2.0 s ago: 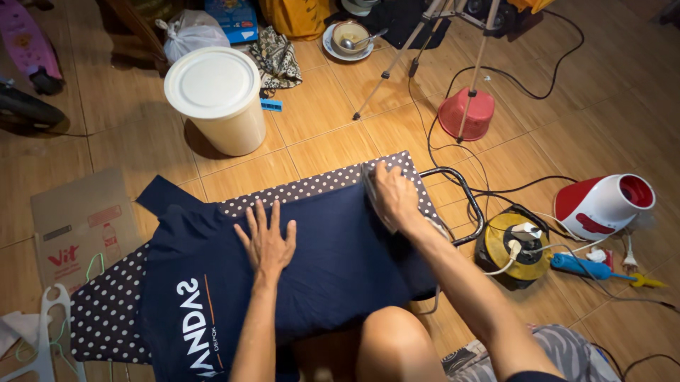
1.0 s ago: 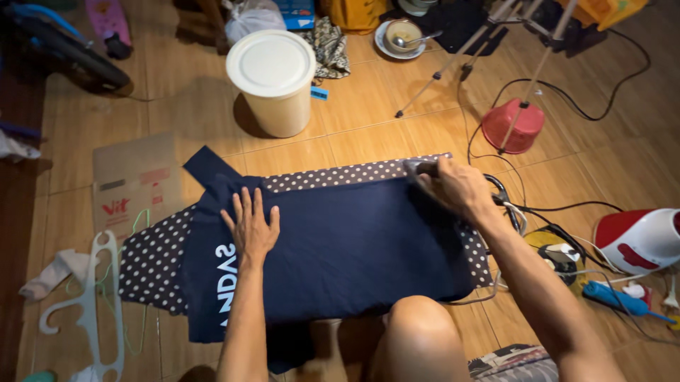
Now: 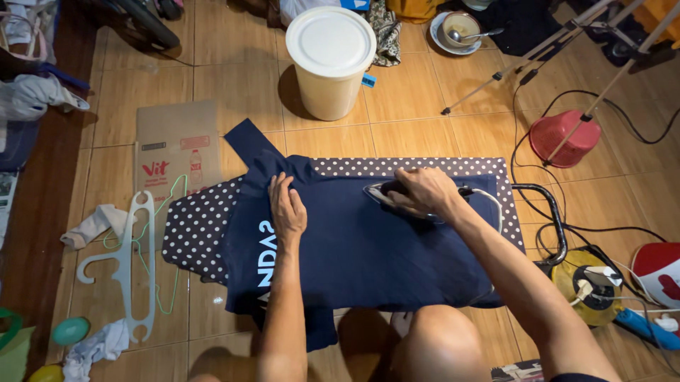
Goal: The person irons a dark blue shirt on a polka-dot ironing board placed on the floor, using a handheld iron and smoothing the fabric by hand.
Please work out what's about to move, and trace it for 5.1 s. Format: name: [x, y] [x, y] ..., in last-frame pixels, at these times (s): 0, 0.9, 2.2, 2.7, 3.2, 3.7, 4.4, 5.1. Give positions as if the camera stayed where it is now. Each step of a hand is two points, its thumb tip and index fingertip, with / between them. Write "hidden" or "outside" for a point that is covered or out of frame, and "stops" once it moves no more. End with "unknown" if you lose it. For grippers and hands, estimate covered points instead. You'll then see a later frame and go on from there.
black and silver clothes iron: [406, 198] [388, 216] [342, 260] [307, 282] [325, 251] [361, 231] [386, 208] [457, 224]
left hand: [292, 189]/[290, 178] [254, 231]/[239, 213] [239, 234]/[229, 213] [238, 235]/[229, 213] [242, 235]/[231, 213] [243, 238]/[229, 214] [239, 240]/[226, 216] [327, 232]/[314, 209]
right hand: [389, 195]/[405, 180] [372, 222]/[385, 205] [327, 268]/[338, 247] [286, 296]/[294, 272] [305, 249]/[320, 230] [341, 225]/[357, 207] [376, 200]/[383, 182] [470, 207]/[479, 197]

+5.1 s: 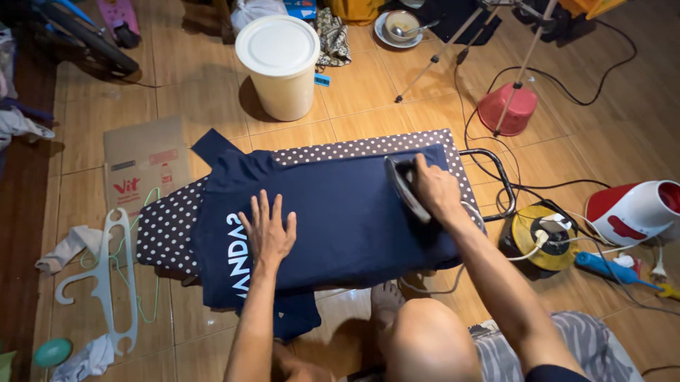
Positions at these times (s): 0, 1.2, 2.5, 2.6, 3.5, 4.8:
black and silver clothes iron: [409, 189] [348, 246] [351, 247] [329, 257] [445, 221] [458, 196]
left hand: [290, 215]/[275, 195] [278, 225]/[269, 207] [237, 231]/[241, 222] [237, 231]/[240, 221] [267, 222]/[257, 208] [303, 215]/[288, 195]
right hand: [417, 171]/[423, 161] [348, 249]/[339, 230] [341, 253]/[345, 232] [314, 265]/[322, 244] [444, 202]/[461, 199] [456, 175]/[472, 171]

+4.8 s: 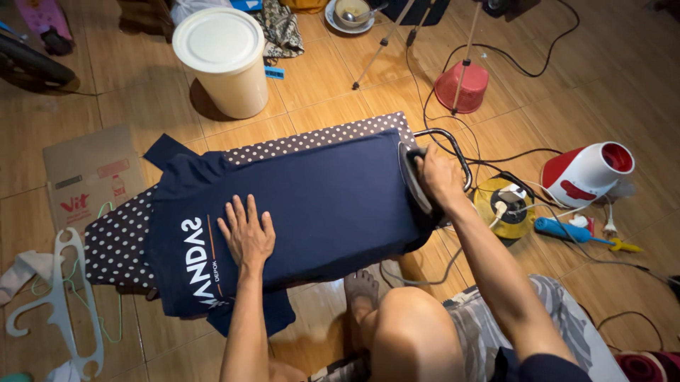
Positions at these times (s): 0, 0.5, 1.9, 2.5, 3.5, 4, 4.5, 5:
black and silver clothes iron: [419, 180] [320, 238] [339, 224] [336, 224] [318, 241] [310, 250] [333, 239] [276, 227]
left hand: [267, 215]/[249, 196] [259, 218]/[248, 197] [247, 217]/[225, 203] [246, 218]/[223, 202] [231, 227]/[212, 207] [215, 224]/[216, 211] [217, 228]/[214, 213] [209, 237]/[185, 221]
right hand: [415, 160]/[430, 155] [307, 240]/[320, 227] [357, 227]/[350, 209] [343, 222]/[325, 211] [326, 241]/[320, 224] [319, 248]/[310, 233] [331, 245]/[340, 225] [266, 227]/[279, 211]

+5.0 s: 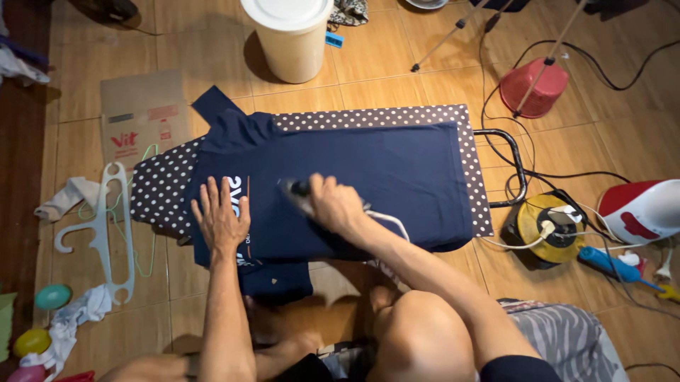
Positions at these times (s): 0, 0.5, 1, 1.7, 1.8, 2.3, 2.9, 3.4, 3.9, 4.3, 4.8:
black and silver clothes iron: [313, 202] [410, 165] [447, 170] [485, 204] [482, 205] [434, 177] [443, 170] [323, 190] [411, 181] [304, 203] [372, 200]
left hand: [244, 198]/[223, 178] [291, 182]/[269, 160] [301, 179]/[281, 156] [302, 177]/[281, 155] [301, 177]/[281, 156] [301, 178]/[281, 157] [299, 180]/[280, 157] [246, 182]/[237, 162] [247, 184]/[238, 162] [244, 182]/[227, 161] [240, 183]/[226, 162]
right hand: [303, 200]/[319, 186] [416, 147]/[430, 143] [454, 155]/[475, 152] [496, 188]/[519, 185] [492, 192]/[514, 190] [444, 159]/[457, 156] [447, 157]/[461, 146] [316, 193]/[318, 174] [415, 182]/[419, 169] [303, 206]/[305, 190] [366, 207]/[380, 190]

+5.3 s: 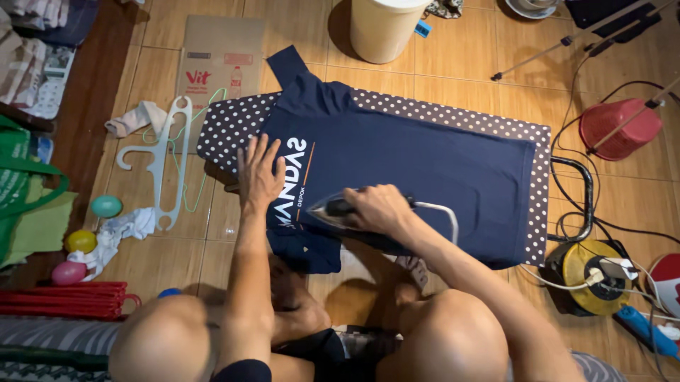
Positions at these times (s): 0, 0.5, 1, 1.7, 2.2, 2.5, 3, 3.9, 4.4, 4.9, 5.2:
black and silver clothes iron: [351, 213] [386, 208] [388, 205] [366, 187] [436, 173] [360, 153] [485, 156] [456, 149] [477, 164] [430, 176] [513, 198]
right hand: [352, 215]/[355, 196] [379, 211]/[392, 192] [385, 210]/[396, 191] [361, 188]/[375, 172] [435, 171]/[446, 159] [362, 136]/[364, 134] [487, 153]/[504, 144] [461, 145]/[467, 134] [479, 162]/[487, 149] [432, 176]/[437, 161] [522, 195]/[528, 188]

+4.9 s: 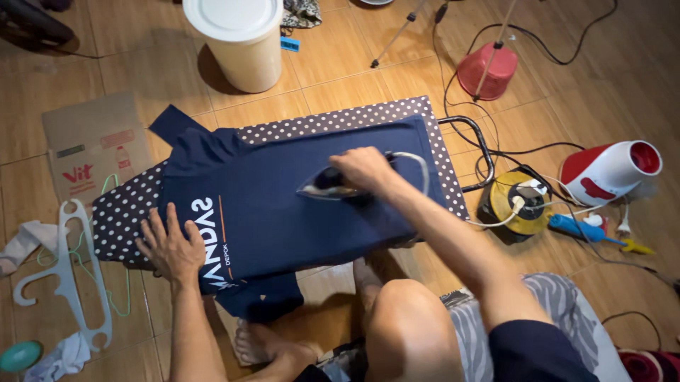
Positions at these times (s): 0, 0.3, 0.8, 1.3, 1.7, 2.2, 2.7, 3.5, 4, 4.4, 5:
black and silver clothes iron: [339, 183] [417, 172] [329, 220] [431, 207] [337, 229] [322, 236] [258, 254] [224, 250] [299, 224] [215, 238] [286, 206]
left hand: [189, 221]/[171, 204] [190, 219]/[171, 201] [187, 220]/[169, 204] [191, 219]/[172, 202] [172, 224]/[155, 207] [171, 225]/[160, 211] [169, 226]/[157, 210] [175, 222]/[161, 209] [161, 220]/[163, 209] [148, 221]/[160, 212] [152, 220]/[156, 210]
right hand: [341, 182]/[340, 166] [423, 167]/[424, 159] [331, 219]/[329, 206] [440, 204]/[440, 195] [338, 232]/[341, 210] [320, 241]/[326, 217] [248, 255]/[258, 234] [199, 260]/[224, 234] [300, 225]/[303, 205] [200, 240]/[210, 219] [279, 210]/[290, 186]

